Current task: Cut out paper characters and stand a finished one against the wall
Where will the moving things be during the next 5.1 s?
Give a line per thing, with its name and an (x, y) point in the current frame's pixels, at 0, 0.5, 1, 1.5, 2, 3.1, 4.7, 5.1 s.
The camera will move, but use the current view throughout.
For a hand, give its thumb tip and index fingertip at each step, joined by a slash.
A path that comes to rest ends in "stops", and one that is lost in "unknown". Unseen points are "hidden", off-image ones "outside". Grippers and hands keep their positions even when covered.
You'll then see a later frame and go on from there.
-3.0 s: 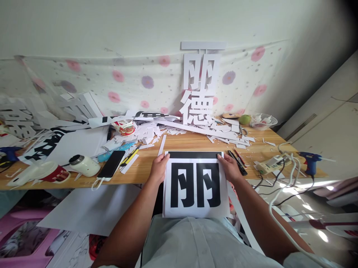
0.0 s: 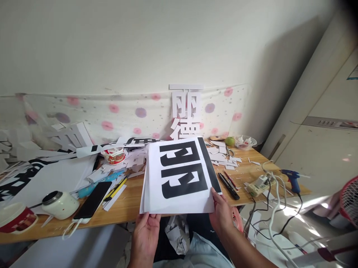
paper sheets printed with black 丽 character: (180, 174) (181, 173) (177, 178) (182, 180) (178, 208) (181, 205) (181, 209) (182, 210)
left hand: (146, 206)/(140, 196) (150, 226)/(152, 201) (157, 218)/(159, 205) (152, 225)/(161, 207) (137, 186)/(139, 177) (143, 175)/(141, 167) (145, 176)/(146, 171) unknown
right hand: (210, 189)/(213, 192) (219, 180)/(222, 180) (212, 175)/(212, 171) (217, 165)/(216, 165) (206, 174)/(203, 173) (205, 169)/(205, 168) (209, 169)/(210, 167) (211, 170)/(211, 168)

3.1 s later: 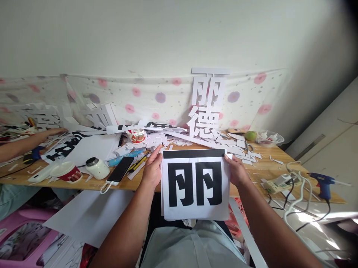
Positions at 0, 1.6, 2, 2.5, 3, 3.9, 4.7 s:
paper sheets printed with black 丽 character: (195, 184) (195, 187) (196, 189) (198, 189) (196, 190) (197, 190) (199, 193)
right hand: (223, 156)/(221, 156) (228, 157)/(227, 155) (229, 158)/(229, 157) (231, 159)/(230, 157) (227, 157)/(226, 158) unknown

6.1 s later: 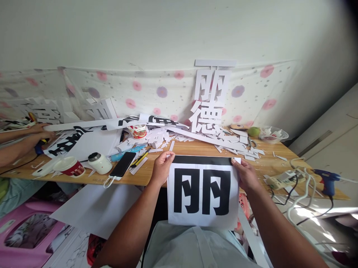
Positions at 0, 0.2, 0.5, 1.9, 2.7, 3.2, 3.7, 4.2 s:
left hand: (174, 155)/(174, 155) (174, 155)/(173, 155) (175, 154)/(173, 155) (180, 159)/(178, 161) (192, 158)/(190, 163) (192, 156)/(189, 160) (191, 157)/(190, 159) (191, 154)/(190, 156)
right hand: (231, 160)/(230, 162) (229, 159)/(228, 161) (228, 159)/(227, 162) (217, 160)/(221, 163) (217, 159)/(222, 163) (219, 158)/(220, 155) (200, 166)/(199, 159) (199, 163)/(199, 156)

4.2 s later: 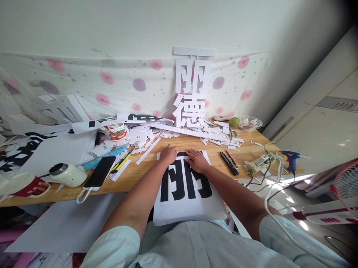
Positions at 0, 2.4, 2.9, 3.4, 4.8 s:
left hand: (177, 151)/(176, 153) (175, 153)/(175, 156) (176, 155)/(181, 157) (187, 161)/(184, 153) (172, 161)/(165, 152)
right hand: (186, 159)/(185, 152) (224, 188)/(215, 186) (220, 185)/(214, 184) (225, 184)/(222, 190) (182, 158)/(186, 149)

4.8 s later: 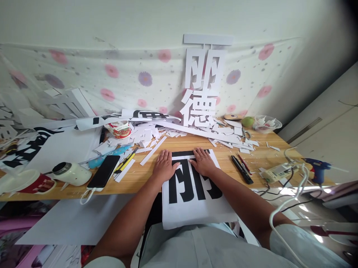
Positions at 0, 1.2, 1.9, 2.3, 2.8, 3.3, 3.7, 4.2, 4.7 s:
paper sheets printed with black 丽 character: (194, 182) (196, 181) (195, 181) (195, 180) (195, 182) (194, 180) (194, 179) (194, 177) (194, 174)
left hand: (179, 162)/(171, 152) (183, 185)/(180, 169) (199, 219)/(202, 202) (206, 198)/(205, 189) (203, 168)/(196, 155) (210, 217)/(206, 188) (206, 215)/(206, 192) (204, 207)/(206, 190) (205, 204)/(205, 186)
right hand: (189, 159)/(193, 150) (202, 158)/(206, 149) (202, 159)/(206, 149) (202, 159)/(206, 149) (201, 159)/(205, 149) (201, 159)/(205, 149) (201, 158)/(205, 149) (201, 157)/(205, 147) (196, 160)/(199, 150)

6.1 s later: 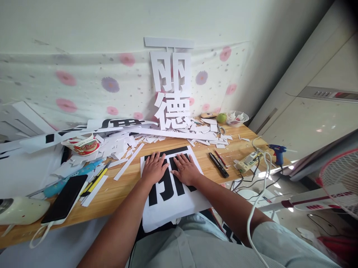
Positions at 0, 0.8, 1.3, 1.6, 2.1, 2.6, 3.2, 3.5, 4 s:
left hand: (167, 162)/(164, 154) (169, 165)/(164, 155) (170, 166)/(164, 156) (164, 177)/(159, 164) (161, 194)/(155, 178) (158, 215)/(153, 192) (149, 207)/(153, 204) (138, 179)/(142, 176) (123, 172)/(128, 164)
right hand: (171, 170)/(174, 158) (172, 162)/(175, 151) stops

